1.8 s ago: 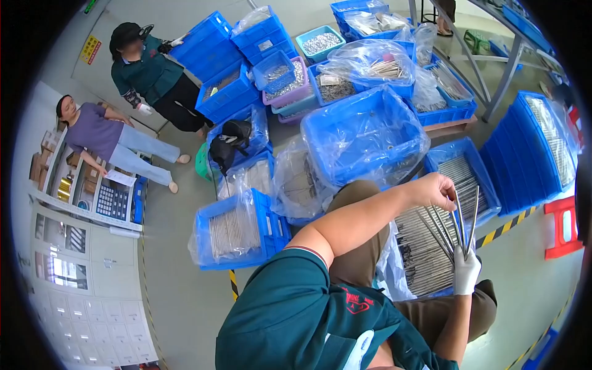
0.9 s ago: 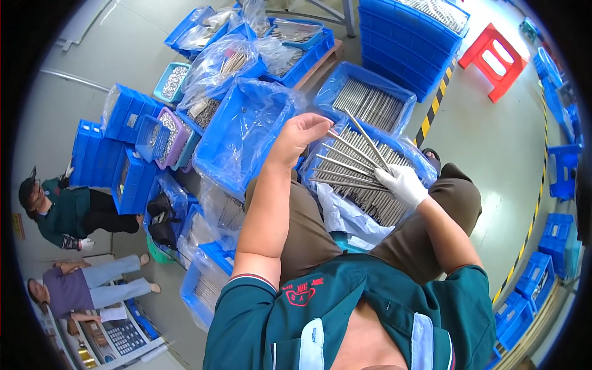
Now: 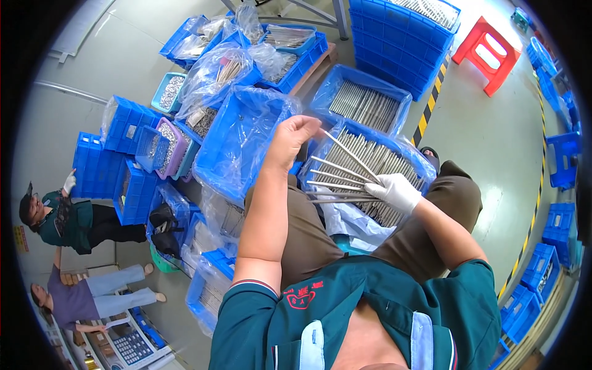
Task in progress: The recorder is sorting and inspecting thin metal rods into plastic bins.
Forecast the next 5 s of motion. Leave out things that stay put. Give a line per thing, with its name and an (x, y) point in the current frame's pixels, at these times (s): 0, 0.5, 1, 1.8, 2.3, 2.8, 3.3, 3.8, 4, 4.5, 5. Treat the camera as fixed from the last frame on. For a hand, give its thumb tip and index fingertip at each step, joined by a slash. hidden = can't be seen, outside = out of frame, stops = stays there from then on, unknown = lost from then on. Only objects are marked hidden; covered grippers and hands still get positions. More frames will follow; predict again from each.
bunch of thin metal rods: (346, 178) (345, 185) (348, 185) (349, 119) (344, 97) hidden hidden hidden hidden hidden hidden
small round metal ring gauge: hidden hidden (275, 115) (286, 110) (281, 116) (274, 113) (268, 120) (278, 121) (289, 121) (293, 115) (305, 113)
left hand: (317, 121)/(320, 123) (324, 133)/(327, 129) (271, 107)/(279, 112) (279, 104)/(287, 106) (270, 113)/(287, 116) (261, 110)/(280, 115) (252, 115)/(273, 119) (267, 115)/(282, 119) (279, 115)/(290, 120) (286, 108)/(295, 113) (298, 105)/(307, 111)
right hand: (367, 186)/(370, 188) (365, 190)/(368, 191) (369, 193)/(372, 196) (352, 135)/(365, 141) (338, 104)/(341, 106) (336, 100)/(341, 99) (339, 92)/(343, 89) (397, 145)/(396, 144) (401, 176)/(401, 174) (377, 187)/(374, 180) (394, 189)/(395, 189)

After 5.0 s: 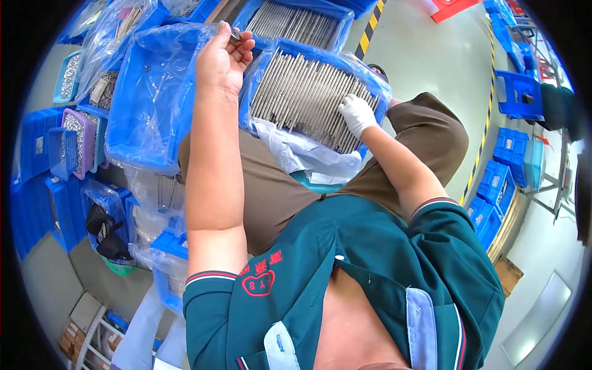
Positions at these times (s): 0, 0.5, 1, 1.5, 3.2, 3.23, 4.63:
bunch of thin metal rods: hidden hidden (365, 97) (366, 96) (347, 51) (347, 51) (325, 87)
left hand: (225, 25)/(237, 31) (229, 25)/(242, 32) (220, 31)/(233, 38) (225, 28)/(236, 35) (304, 63)/(316, 81) (303, 64)/(316, 80) (317, 55)/(317, 55)
right hand: (346, 112)/(345, 111) (349, 112)/(368, 112) (369, 107)/(370, 112) (359, 110)/(363, 113) (354, 28)/(353, 30) (341, 37)/(341, 38) (331, 86)/(318, 102)

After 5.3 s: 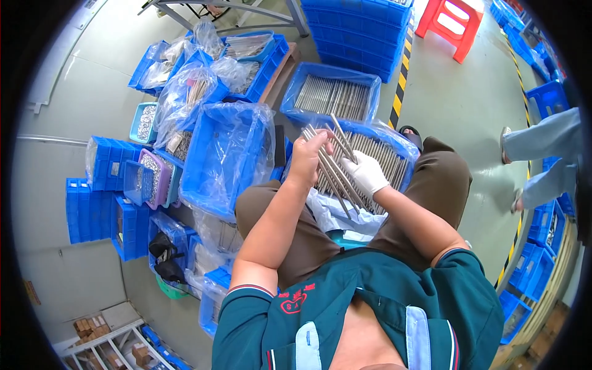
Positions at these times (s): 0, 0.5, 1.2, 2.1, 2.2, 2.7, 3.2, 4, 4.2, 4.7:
bunch of thin metal rods: (333, 168) (318, 167) (353, 153) (378, 129) (351, 132) (335, 119) (346, 121) (347, 129) (345, 132) (344, 138)
left hand: (325, 135)/(330, 136) (301, 119)/(309, 128) (368, 190)/(375, 183) (326, 140)/(341, 137) (322, 135)/(339, 127) (292, 126)/(301, 126) (291, 119)/(298, 117) (305, 133)/(309, 128) (298, 130)/(301, 130) (294, 122)/(298, 129)
right hand: (343, 160)/(343, 164) (335, 169)/(348, 170) (361, 149)/(355, 147) (368, 121)/(367, 132) (326, 140)/(331, 140) (340, 146)/(344, 148) (357, 144)/(357, 149) (361, 154)/(365, 154) (363, 153)/(366, 147) (362, 158)/(365, 154)

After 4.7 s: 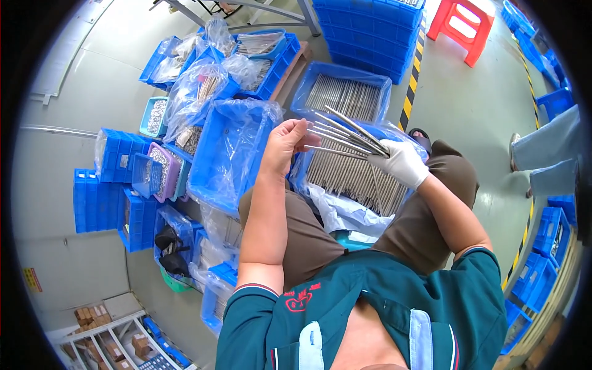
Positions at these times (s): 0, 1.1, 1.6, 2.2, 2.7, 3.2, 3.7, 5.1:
bunch of thin metal rods: (353, 138) (352, 142) (350, 142) (348, 147) (347, 150) (340, 171) stops
left hand: (304, 120)/(308, 128) (306, 124)/(317, 126) (318, 135)/(319, 130) (309, 128)/(312, 129) (324, 142)/(325, 131) (300, 119)/(309, 124) (316, 138)/(321, 129) (317, 142)/(320, 131)
right hand: (371, 159)/(374, 155) (367, 156)/(370, 156) (367, 156)/(368, 154) (365, 158)/(369, 158) (364, 162)/(370, 162) (359, 170)/(367, 184) (359, 173)/(370, 187) (353, 181)/(361, 192)

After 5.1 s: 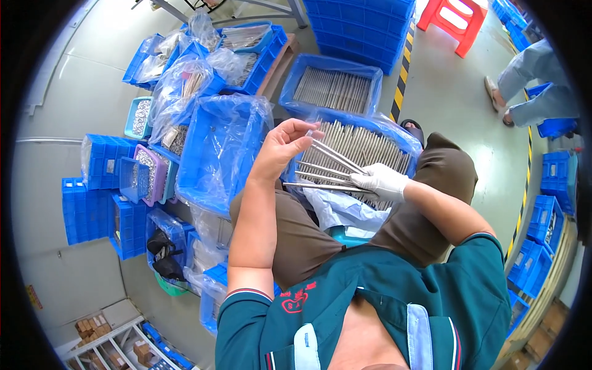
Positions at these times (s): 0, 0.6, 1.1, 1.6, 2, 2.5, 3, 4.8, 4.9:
bunch of thin metal rods: (333, 172) (332, 172) (350, 122) (360, 100) hidden hidden hidden hidden hidden
single thin metal rod: hidden (335, 154) (278, 108) (285, 127) (286, 134) (278, 120) (305, 127) hidden hidden
left hand: (311, 139)/(314, 127) (309, 132)/(312, 129) (225, 122)/(235, 118) (224, 131)/(235, 125) (224, 131)/(237, 127) (237, 125)/(242, 123) (265, 111)/(277, 114) (341, 168)/(339, 165) (341, 161)/(338, 161)
right hand: (350, 178)/(357, 188) (348, 179)/(357, 191) (355, 131)/(358, 140) (357, 100)/(359, 102) (366, 107)/(369, 108) (313, 94)/(312, 96) (312, 131)/(324, 136) (336, 199)/(341, 201) (341, 198)/(340, 195)

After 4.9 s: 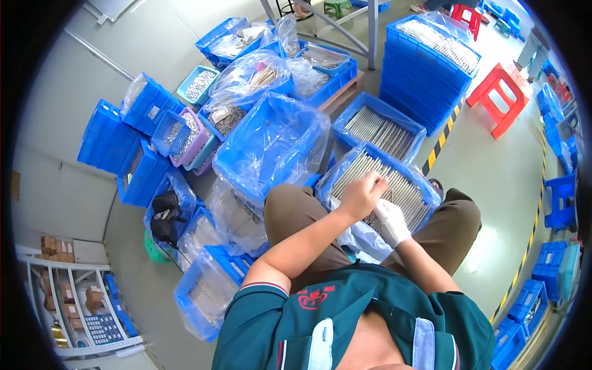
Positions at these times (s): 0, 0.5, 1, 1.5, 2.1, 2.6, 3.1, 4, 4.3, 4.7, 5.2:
bunch of thin metal rods: hidden hidden hidden hidden hidden hidden hidden (415, 213) (405, 219) (388, 189) (382, 180)
left hand: (384, 182)/(380, 182) (368, 186)/(365, 199) (298, 128)/(297, 136) (261, 86)/(258, 86) (313, 112)/(315, 110) (357, 142)/(358, 150) (352, 132)/(355, 141) (337, 126)/(342, 136) (338, 129)/(347, 138) (353, 150)/(357, 154) (360, 144)/(369, 160)
right hand: (371, 215)/(371, 212) (368, 189)/(372, 186) (356, 180)/(353, 167) (367, 194)/(367, 192) (410, 181)/(411, 184) (392, 220)/(395, 222) (406, 223)/(413, 227) (411, 221)/(414, 226) (397, 220)/(397, 224) (388, 189)/(382, 197) (378, 192)/(377, 198)

